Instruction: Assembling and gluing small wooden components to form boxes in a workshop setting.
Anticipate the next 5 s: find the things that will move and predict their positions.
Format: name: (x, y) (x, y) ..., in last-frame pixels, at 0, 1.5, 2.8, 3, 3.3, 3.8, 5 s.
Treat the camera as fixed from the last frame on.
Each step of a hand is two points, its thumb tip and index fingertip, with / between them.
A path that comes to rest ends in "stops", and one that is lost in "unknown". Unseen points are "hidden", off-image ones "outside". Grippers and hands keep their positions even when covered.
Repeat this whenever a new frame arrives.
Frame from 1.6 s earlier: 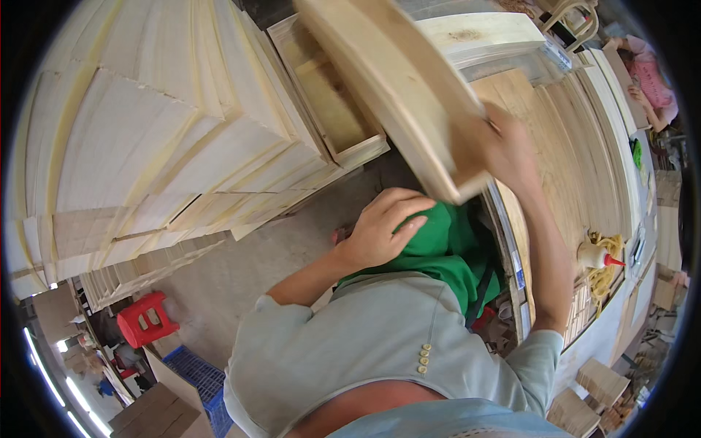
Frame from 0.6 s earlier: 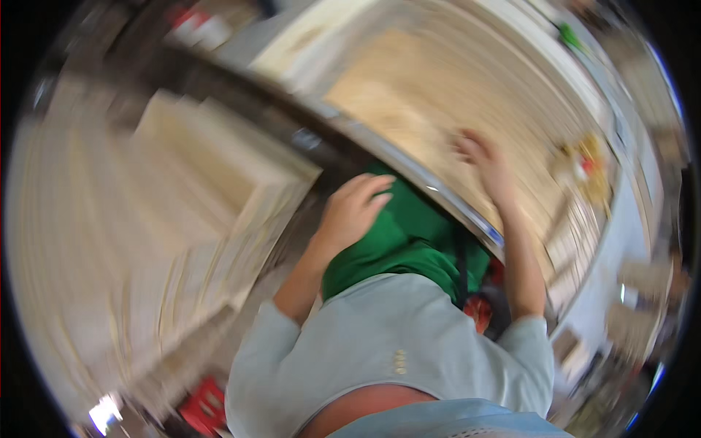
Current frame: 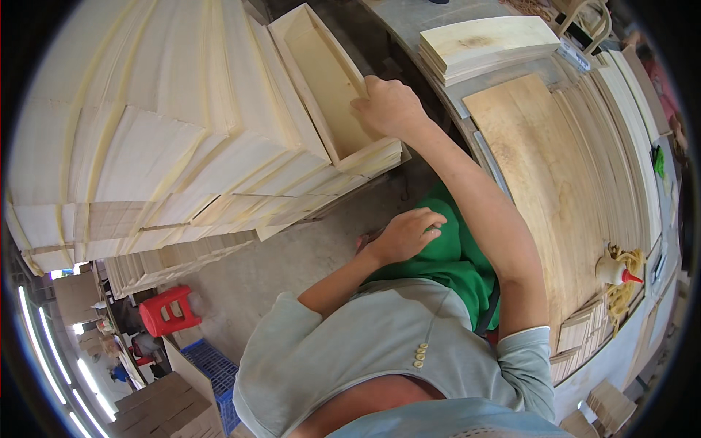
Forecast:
long grooved wooden side panel: hidden (620, 157) (554, 207) stops
long grooved wooden side panel: hidden (630, 160) (525, 227) stops
white glue bottle with red nozzle: (613, 272) (613, 272) (613, 272) (613, 272) (616, 275) (592, 268) (601, 163)
left hand: (438, 234)/(443, 223) (599, 79)/(585, 55) (491, 173)/(525, 142) (495, 176)/(529, 142) (515, 194)/(544, 166) (571, 279)/(585, 257) (509, 211)/(549, 180)
right hand: (354, 103)/(372, 90) (643, 261)/(649, 263) (551, 303)/(572, 305) (593, 279)/(605, 290) (600, 260)/(609, 271) (559, 285)/(589, 268) (598, 166)/(604, 163)

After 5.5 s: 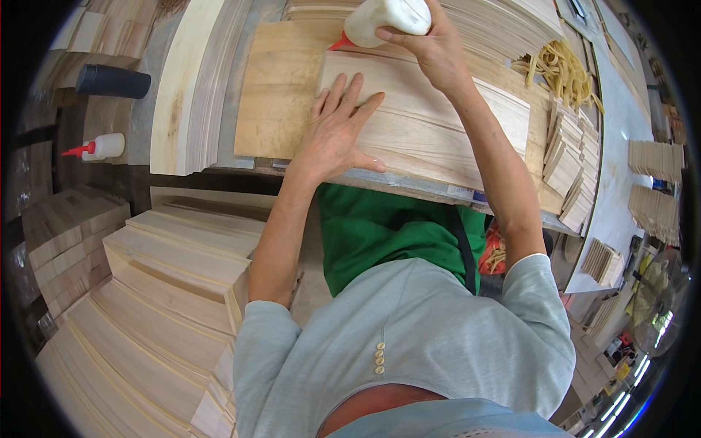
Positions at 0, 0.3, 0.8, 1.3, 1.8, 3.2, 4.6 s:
white glue bottle with red nozzle: (383, 22) (382, 21) (444, 36) (533, 81) (577, 114) (376, 59) (548, 140)
right hand: (380, 31)/outside (377, 36)/outside (437, 53)/(452, 9) (525, 98)/(541, 61) (571, 125)/(591, 93) (371, 75)/(379, 28) (542, 157)/(562, 119)

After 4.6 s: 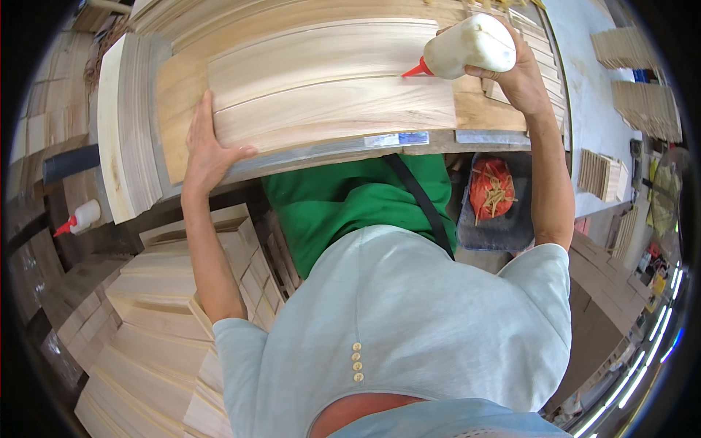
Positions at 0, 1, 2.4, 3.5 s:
white glue bottle with red nozzle: (467, 48) (509, 41) (527, 139) (201, 93)
right hand: (468, 70)/(476, 20) (509, 42)/(518, 32) (521, 147)/(542, 125) (224, 96)/(185, 71)

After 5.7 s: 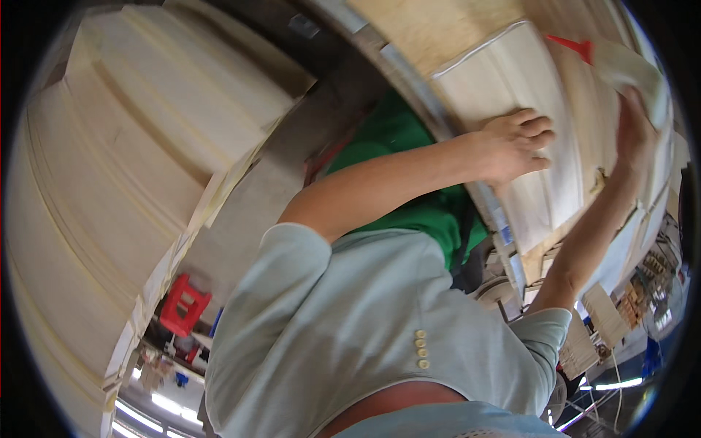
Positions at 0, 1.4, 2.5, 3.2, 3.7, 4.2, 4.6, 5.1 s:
white glue bottle with red nozzle: (627, 74) (596, 219) stops
thin pale plywood sheet: outside outside hidden (601, 319) (583, 239) (583, 237) (582, 234) (584, 265)
left hand: (498, 183)/(544, 162) (473, 161)/(529, 140) unknown
right hand: (628, 92)/(634, 75) (601, 184)/(605, 177) (594, 223)/(604, 225) (581, 260)/(594, 245) (555, 222)/(556, 215) (551, 227)/(552, 223) (552, 222)/(551, 220) (552, 232)/(562, 229)

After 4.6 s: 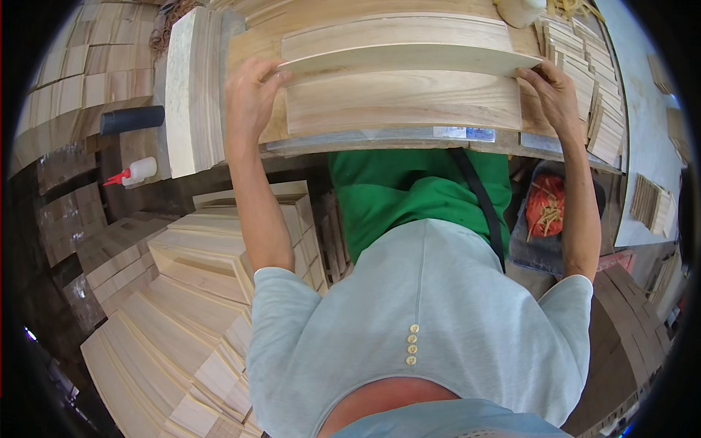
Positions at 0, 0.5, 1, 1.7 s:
thin pale plywood sheet: (407, 57) (457, 55) (458, 59) (458, 62)
left hand: (285, 74)/(281, 62) (374, 57)/(379, 41) (380, 60)/(385, 50) (375, 59)/(381, 46)
right hand: (522, 70)/(523, 69) (528, 76)/(533, 61) (568, 115)/(580, 65) (558, 111)/(590, 102)

